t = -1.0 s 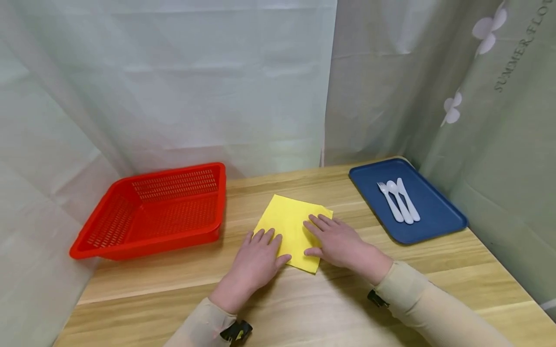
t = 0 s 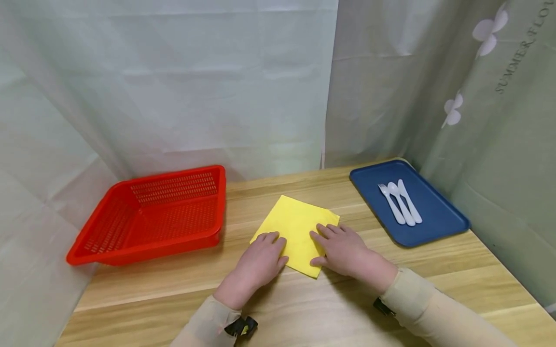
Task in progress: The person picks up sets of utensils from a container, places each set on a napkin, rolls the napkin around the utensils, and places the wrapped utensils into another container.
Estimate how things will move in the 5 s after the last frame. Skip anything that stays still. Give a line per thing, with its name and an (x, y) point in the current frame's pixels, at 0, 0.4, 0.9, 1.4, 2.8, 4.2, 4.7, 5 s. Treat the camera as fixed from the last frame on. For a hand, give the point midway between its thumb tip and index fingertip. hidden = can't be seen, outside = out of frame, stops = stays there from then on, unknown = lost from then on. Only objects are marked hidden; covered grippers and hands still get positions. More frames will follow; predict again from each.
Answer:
right hand: (303, 249) (306, 250) (309, 255) (311, 257) (311, 255) (325, 231) (335, 224) (340, 221)

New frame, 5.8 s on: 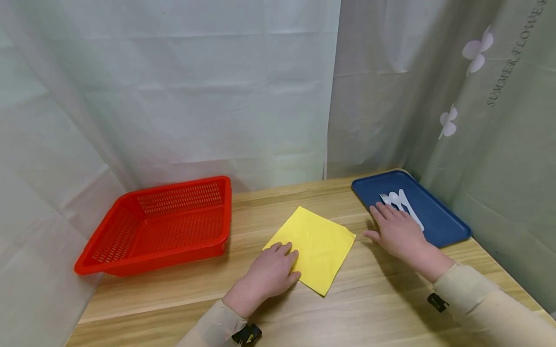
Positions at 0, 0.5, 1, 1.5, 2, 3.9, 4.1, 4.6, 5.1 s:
right hand: (360, 222) (366, 217) (372, 216) (378, 219) (382, 219) (385, 220) stops

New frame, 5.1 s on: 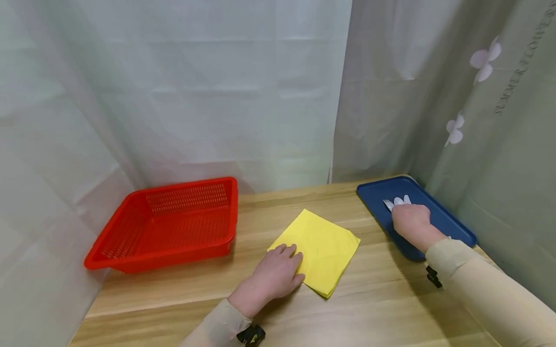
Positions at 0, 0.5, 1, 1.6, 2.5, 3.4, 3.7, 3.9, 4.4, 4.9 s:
white plastic fork: (396, 214) (393, 213) (387, 213) (377, 211) (355, 213) (340, 218) (334, 221) (330, 224) (322, 228) (316, 232)

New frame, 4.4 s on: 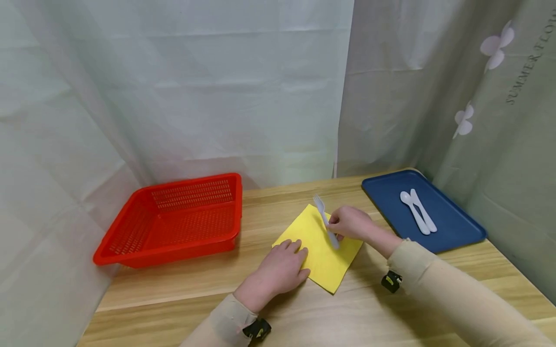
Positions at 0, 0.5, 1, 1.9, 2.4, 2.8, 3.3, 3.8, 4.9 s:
white plastic fork: (327, 224) (320, 228) (318, 229) (316, 232) stops
right hand: (320, 232) (314, 234) (311, 236) stops

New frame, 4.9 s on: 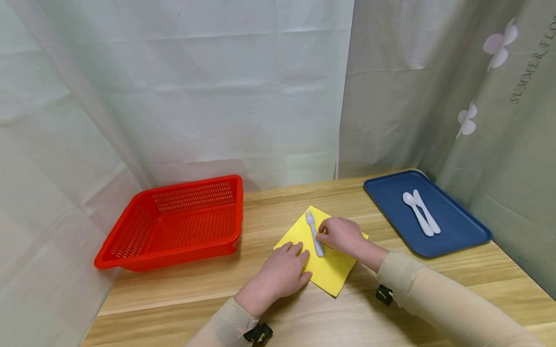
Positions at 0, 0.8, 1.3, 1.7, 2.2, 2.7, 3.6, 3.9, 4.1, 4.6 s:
right hand: (310, 237) (317, 234) (317, 234) (318, 233) (322, 229) (329, 224) (349, 214) (355, 211) (359, 210) (368, 207)

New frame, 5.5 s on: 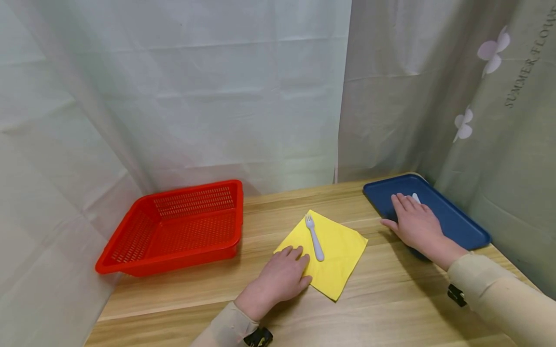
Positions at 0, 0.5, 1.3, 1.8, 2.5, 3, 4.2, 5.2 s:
right hand: (380, 209) (386, 209) (390, 210) (394, 212) (403, 220) (408, 222) (412, 224) (406, 228)

